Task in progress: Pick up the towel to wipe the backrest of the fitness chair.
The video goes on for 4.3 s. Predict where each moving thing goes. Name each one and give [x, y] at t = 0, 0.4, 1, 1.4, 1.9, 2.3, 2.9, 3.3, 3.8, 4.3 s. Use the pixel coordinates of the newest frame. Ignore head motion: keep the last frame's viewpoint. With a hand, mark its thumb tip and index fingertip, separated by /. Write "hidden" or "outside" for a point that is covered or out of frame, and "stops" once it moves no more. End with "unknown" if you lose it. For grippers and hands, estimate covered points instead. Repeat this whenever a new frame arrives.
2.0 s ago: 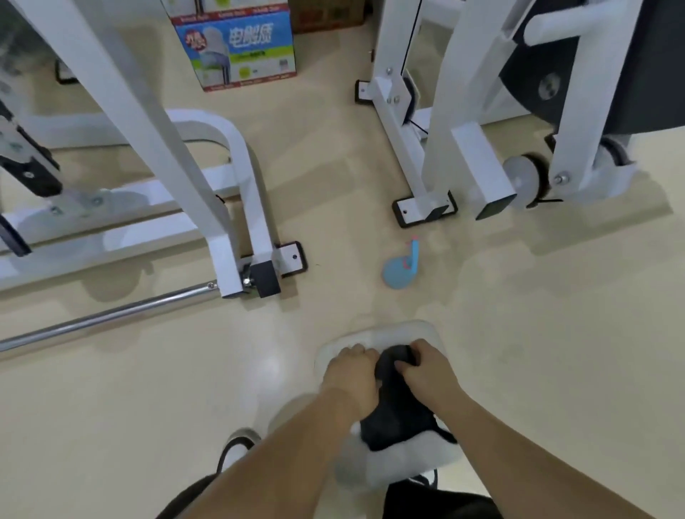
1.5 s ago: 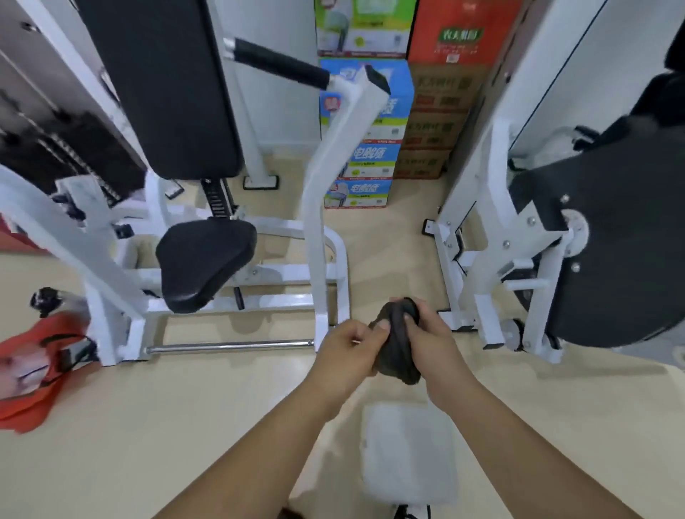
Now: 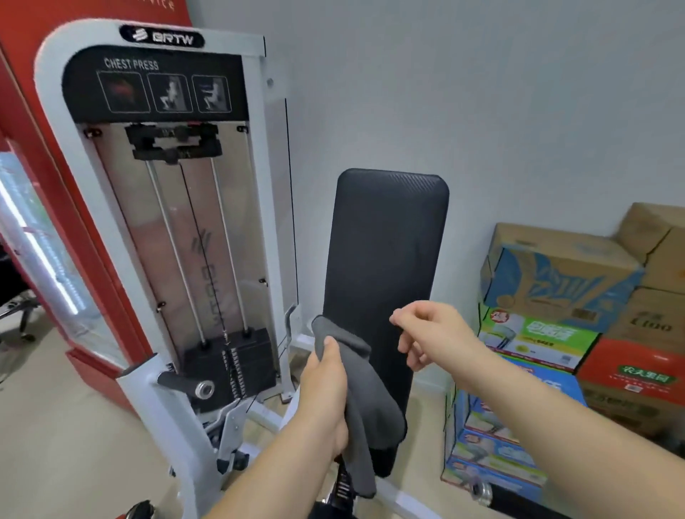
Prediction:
gray and green towel: [362, 401] [306, 168] [361, 176] [359, 216] [365, 233] [350, 168] [372, 168] [382, 280] [357, 223] [357, 151]
left hand: [325, 334]/[327, 337] [327, 193]/[311, 175] [388, 214]/[384, 187] [382, 259]/[396, 244] [386, 274]/[397, 256] [373, 194]/[370, 175] [411, 186]/[413, 167] [392, 314]/[409, 314] [376, 261]/[395, 244] [375, 158]/[375, 159]
right hand: [399, 313]/[393, 326] [426, 188]/[436, 178] [433, 179]/[432, 170] [435, 179]/[433, 170] [434, 178]/[433, 171] [436, 178]/[434, 170] [462, 204]/[452, 205] [456, 253]/[448, 261] [428, 223]/[438, 224] [422, 179]/[440, 172]

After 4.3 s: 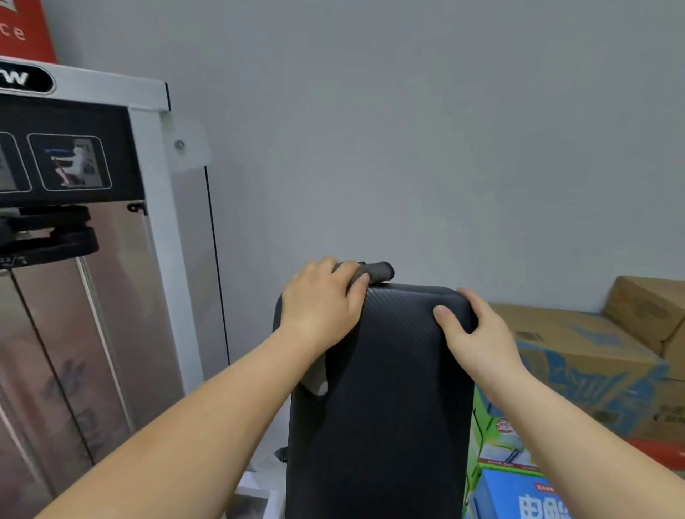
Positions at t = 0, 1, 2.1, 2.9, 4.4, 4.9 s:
gray and green towel: [348, 289] [346, 320] [289, 474] outside [425, 490] [425, 488]
left hand: [361, 272]/[355, 267] [381, 327]/[386, 306] [298, 481]/[284, 455] outside outside outside/[463, 509]
right hand: [440, 305]/[458, 287] [463, 339]/[461, 330] [410, 437]/[459, 425] [408, 439]/[452, 429] outside outside

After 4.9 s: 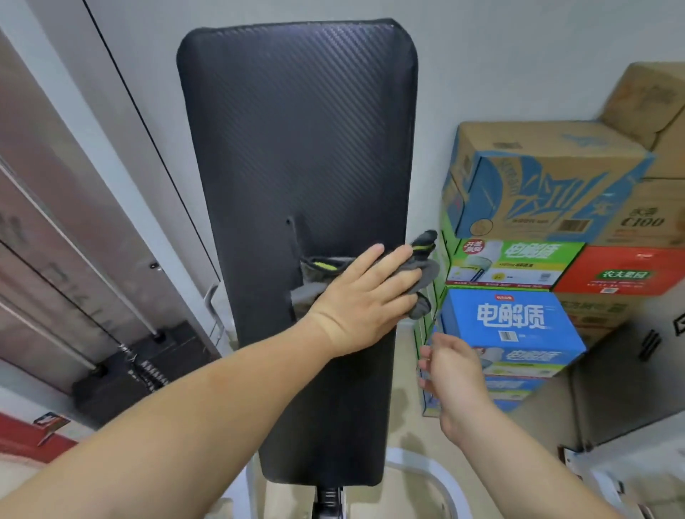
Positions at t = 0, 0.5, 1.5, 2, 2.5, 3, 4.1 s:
gray and green towel: [364, 280] [319, 236] [258, 313] [267, 418] [264, 423] [271, 388] [258, 455]
left hand: [398, 305]/[401, 294] [323, 243]/[349, 226] [273, 325]/[280, 294] [276, 423]/[257, 397] [260, 415]/[239, 390] [303, 393]/[302, 369] [271, 464]/[249, 447]
right hand: [432, 348]/[427, 337] [410, 352]/[401, 351] [381, 372]/[405, 353] [373, 405]/[399, 380] [372, 411]/[397, 389] [373, 413]/[395, 391] [372, 450]/[388, 426]

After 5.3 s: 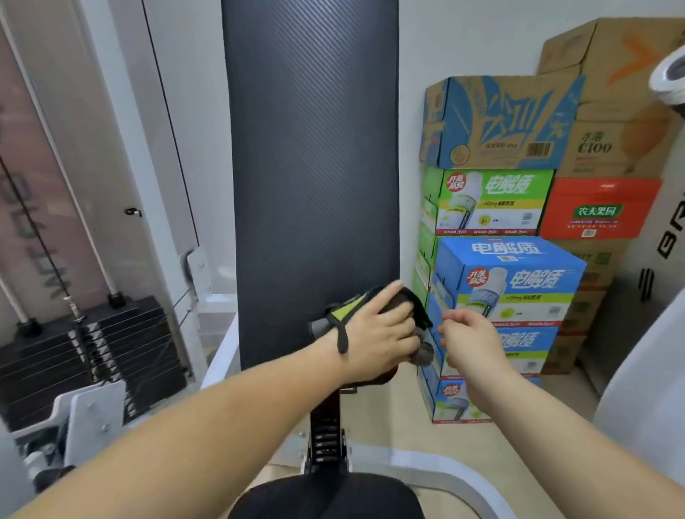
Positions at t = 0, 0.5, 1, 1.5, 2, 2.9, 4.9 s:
gray and green towel: [369, 321] [347, 360] [229, 369] [274, 383] outside outside outside
left hand: [399, 343]/[393, 338] [353, 383]/[379, 372] [211, 366]/[236, 362] [254, 406]/[277, 387] outside outside outside
right hand: [447, 328]/[437, 314] [420, 343]/[403, 344] [391, 341]/[400, 344] [385, 340]/[392, 355] [396, 500]/[392, 490] [417, 503]/[406, 489] [468, 501]/[459, 510]

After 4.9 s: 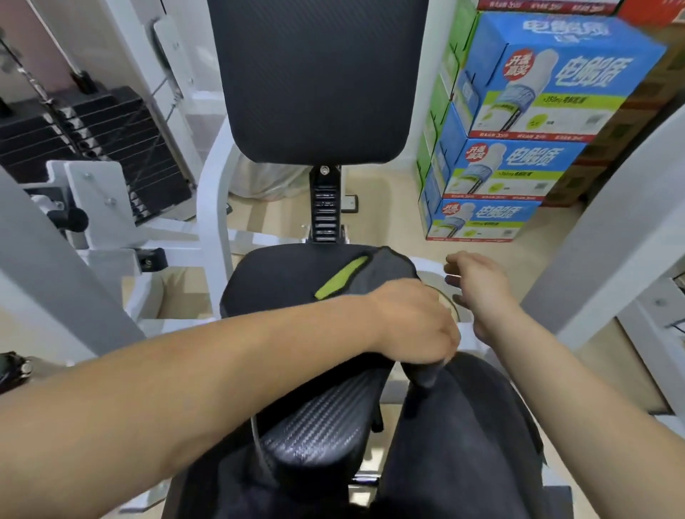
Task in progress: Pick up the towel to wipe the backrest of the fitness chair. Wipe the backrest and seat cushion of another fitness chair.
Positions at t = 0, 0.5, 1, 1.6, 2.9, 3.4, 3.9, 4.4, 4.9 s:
gray and green towel: [380, 289] [347, 349] [310, 263] [326, 257] hidden hidden hidden hidden hidden
left hand: [443, 341]/[438, 361] [316, 327]/[342, 336] [312, 278]/[328, 270] [323, 277]/[334, 268] unknown
right hand: [454, 260]/[443, 268] [375, 248]/[393, 235] [380, 248]/[386, 274] [377, 246]/[376, 267] unknown

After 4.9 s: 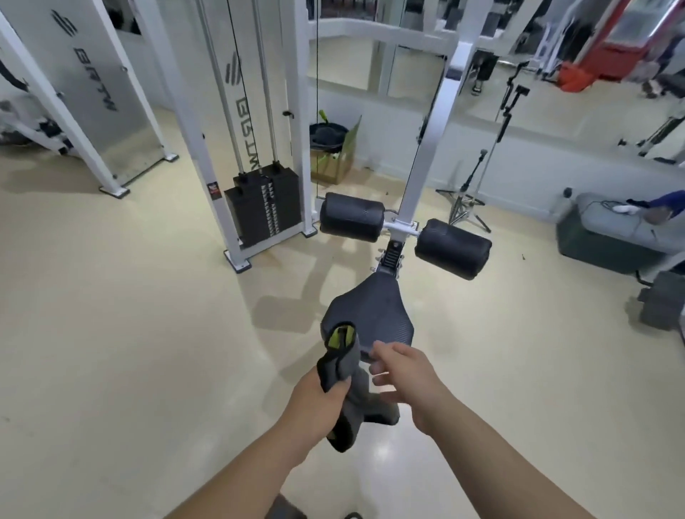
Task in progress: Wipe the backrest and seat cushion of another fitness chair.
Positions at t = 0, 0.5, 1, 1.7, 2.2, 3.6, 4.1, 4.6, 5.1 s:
gray and green towel: [350, 385] [353, 258] [370, 306] [367, 306] [379, 290] [388, 287] [368, 286] [371, 278] [343, 304]
left hand: [348, 371]/[352, 364] [351, 270]/[349, 268] [380, 323]/[390, 308] [378, 311]/[389, 304] [385, 290]/[390, 286] [403, 288]/[407, 286] [371, 287]/[373, 283] [373, 275]/[374, 273] [343, 306]/[344, 300]
right hand: [376, 347]/[368, 361] [399, 291]/[397, 300] [405, 293]/[404, 301] [405, 296]/[404, 305] [404, 296]/[405, 305] [417, 301]/[411, 307] [400, 292]/[400, 300] stops

